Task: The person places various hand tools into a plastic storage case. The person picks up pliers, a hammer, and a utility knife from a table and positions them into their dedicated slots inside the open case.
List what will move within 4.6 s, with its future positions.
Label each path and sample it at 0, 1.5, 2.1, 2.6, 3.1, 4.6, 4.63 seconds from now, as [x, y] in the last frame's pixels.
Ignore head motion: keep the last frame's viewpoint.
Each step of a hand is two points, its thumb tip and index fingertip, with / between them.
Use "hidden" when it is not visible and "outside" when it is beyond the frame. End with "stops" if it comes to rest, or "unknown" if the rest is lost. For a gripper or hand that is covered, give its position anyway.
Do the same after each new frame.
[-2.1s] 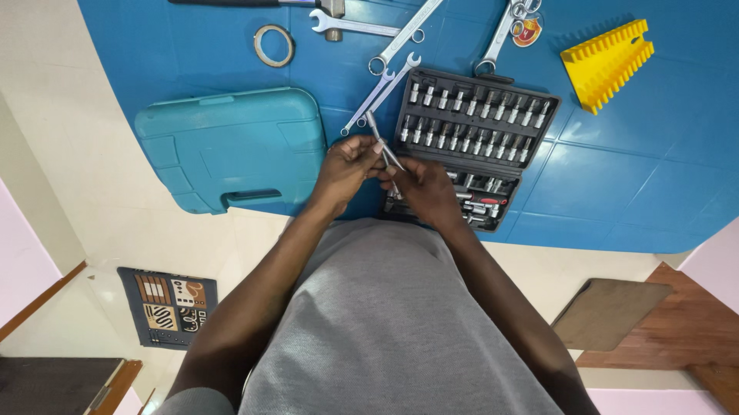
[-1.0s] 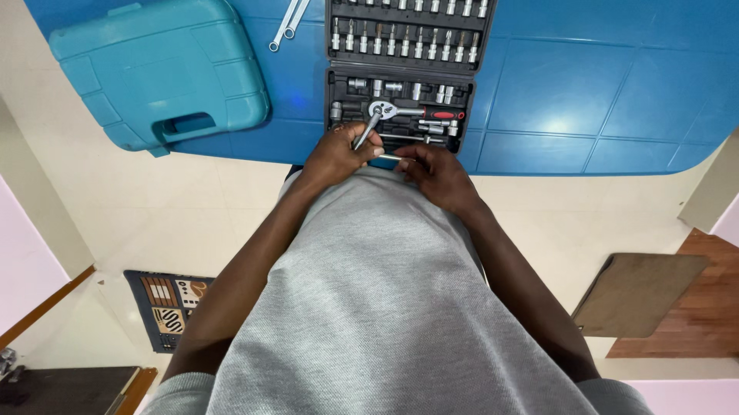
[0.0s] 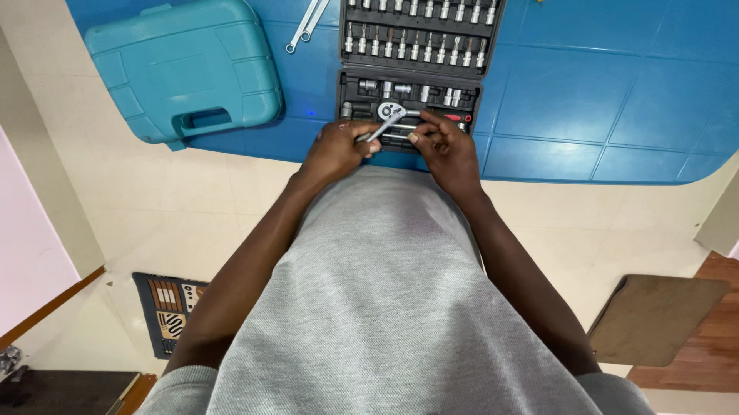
long chrome extension bar: [382, 128] [405, 102] [403, 105] [399, 103] [401, 96] stops
short thin metal tool bit: [398, 137] hidden hidden hidden hidden [497, 111] [497, 111]
left hand: [378, 144]/[379, 128] [377, 99]/[372, 97] [369, 96]/[366, 98] [357, 106]/[351, 87] [392, 136]/[388, 119] [358, 109]/[355, 105] [358, 109]/[355, 105]
right hand: [413, 140]/[419, 120] [442, 108]/[447, 107] [436, 112]/[443, 114] [448, 112]/[456, 106] [389, 141]/[387, 133] [503, 119]/[512, 116] [503, 119]/[512, 116]

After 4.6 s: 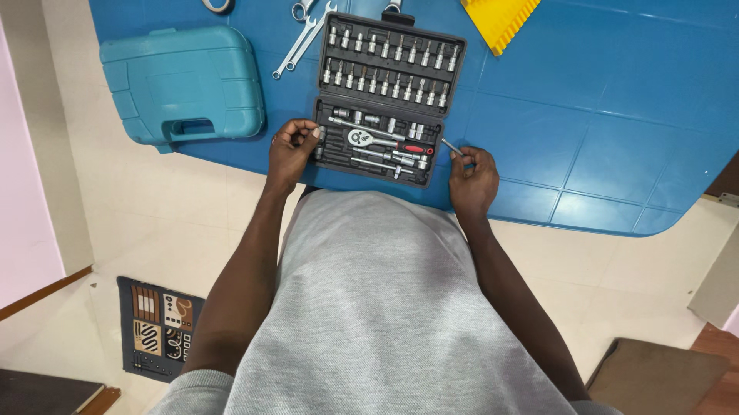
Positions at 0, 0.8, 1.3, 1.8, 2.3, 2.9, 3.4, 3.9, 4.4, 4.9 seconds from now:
left hand: [320, 132]/[319, 128] [312, 134]/[309, 127] [308, 134]/[307, 123] [304, 138]/[309, 124] [299, 125]/[302, 124] [307, 126]/[307, 123] [300, 126]/[295, 113] [278, 88]/[280, 71] [258, 33]/[263, 16] outside
right hand: [453, 154]/[462, 152] [447, 152]/[454, 151] [434, 165]/[446, 161] [440, 172]/[437, 174] [443, 151]/[442, 155] [429, 123]/[438, 119] [428, 123]/[435, 125] [332, 49]/[337, 41] [269, 29]/[267, 11] [257, 19]/outside

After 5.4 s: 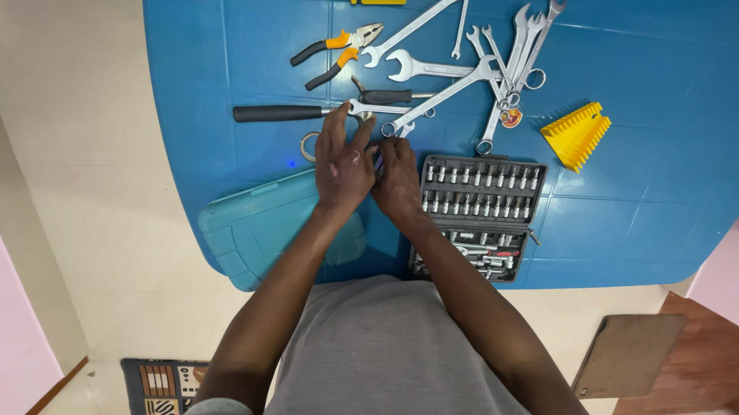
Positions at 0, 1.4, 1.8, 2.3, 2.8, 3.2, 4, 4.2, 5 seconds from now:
black socket set case: [476, 219] [476, 219] [476, 219] [455, 216] [460, 222] [467, 217] [467, 216] [470, 219] [461, 250]
short thin metal tool bit: [533, 236] [552, 247] hidden hidden hidden [582, 278] stops
left hand: [371, 150]/[372, 119] [440, 263]/[430, 246] [420, 291]/[396, 283] [445, 283]/[443, 282] [449, 286]/[448, 287] [451, 283]/[453, 285] [451, 282]/[452, 280] [450, 280]/[451, 277] [442, 275]/[446, 270]
right hand: [373, 171]/[376, 142] [560, 258]/[566, 261] [559, 232]/[570, 221] [508, 193]/[516, 174] [508, 207]/[514, 184] [501, 215]/[512, 189] [514, 206]/[529, 179] [523, 210]/[532, 192] [517, 295]/[522, 292]

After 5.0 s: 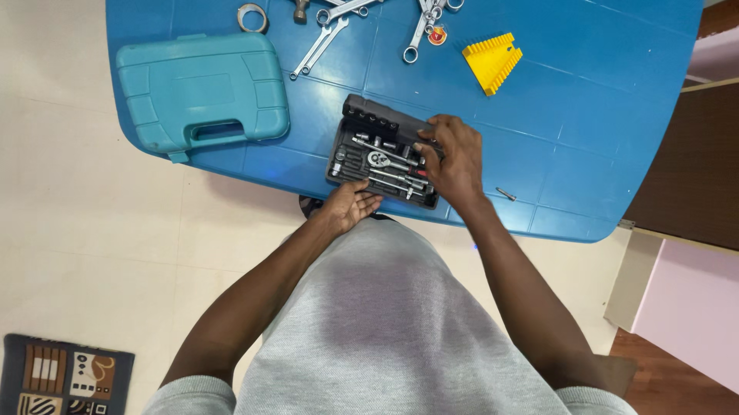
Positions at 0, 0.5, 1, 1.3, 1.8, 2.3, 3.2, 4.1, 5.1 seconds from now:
black socket set case: [387, 156] [388, 155] [379, 139] [399, 127] [397, 117] [397, 115] [484, 156] [604, 57] [612, 49]
left hand: [367, 180]/[374, 185] [359, 181]/[369, 182] [379, 153]/[385, 160] [391, 142]/[388, 92] [383, 129]/[405, 95] [391, 124]/[407, 87] [457, 136]/[439, 101] [444, 160]/[437, 157] [281, 97]/[279, 86]
right hand: [422, 148]/[425, 138] [389, 200]/[391, 190] [410, 159]/[401, 138] [413, 146]/[406, 117] [419, 134]/[404, 109] [414, 130]/[405, 97] [499, 176]/[510, 161] [590, 83]/[603, 94] [357, 138]/[360, 131]

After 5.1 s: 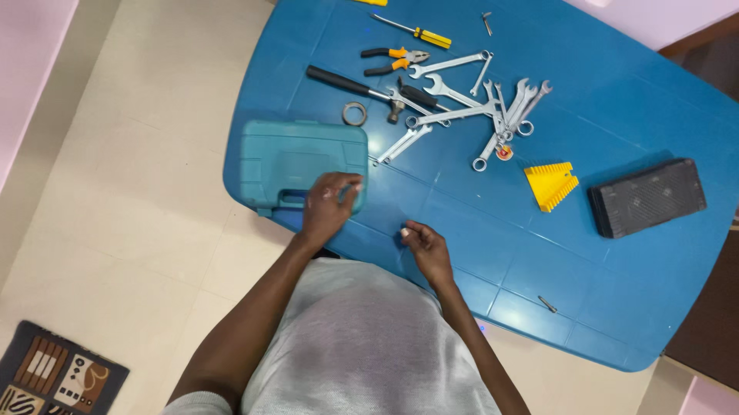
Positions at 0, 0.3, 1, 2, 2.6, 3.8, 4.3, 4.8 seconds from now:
teal plastic tool case: [304, 166] [320, 170] [348, 187] [407, 208] [435, 214] [430, 203] stops
left hand: [360, 188]/[360, 178] [283, 158]/[254, 126] [342, 183]/[328, 140] [362, 202]/[360, 195] [417, 199]/[419, 195] [404, 189]/[399, 185] [420, 203]/[413, 187] [446, 218]/[427, 213]
right hand: [409, 228]/[411, 221] [351, 202]/[378, 193] [359, 212]/[383, 215] [443, 191]/[446, 174] [472, 207]/[468, 203] [470, 226]/[462, 217] [444, 225]/[436, 230] [424, 229]/[420, 231]

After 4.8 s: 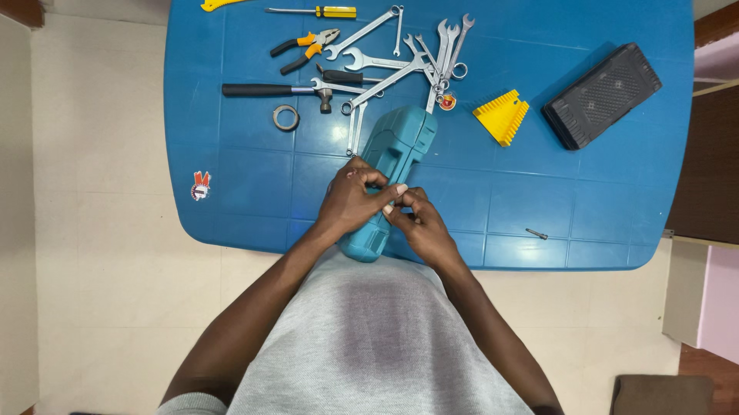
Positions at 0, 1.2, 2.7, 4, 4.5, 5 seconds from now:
teal plastic tool case: [388, 182] [400, 185] [427, 203] [448, 200] stops
left hand: [404, 191]/[385, 191] [320, 182]/[332, 190] [356, 213]/[359, 211] [374, 230]/[366, 206] [374, 219]/[366, 208] [367, 209]/[362, 208]
right hand: [387, 209]/[385, 211] [480, 219]/[468, 219] [505, 226]/[511, 222] [421, 232]/[425, 220] [410, 245]/[406, 222] [403, 228]/[405, 221]

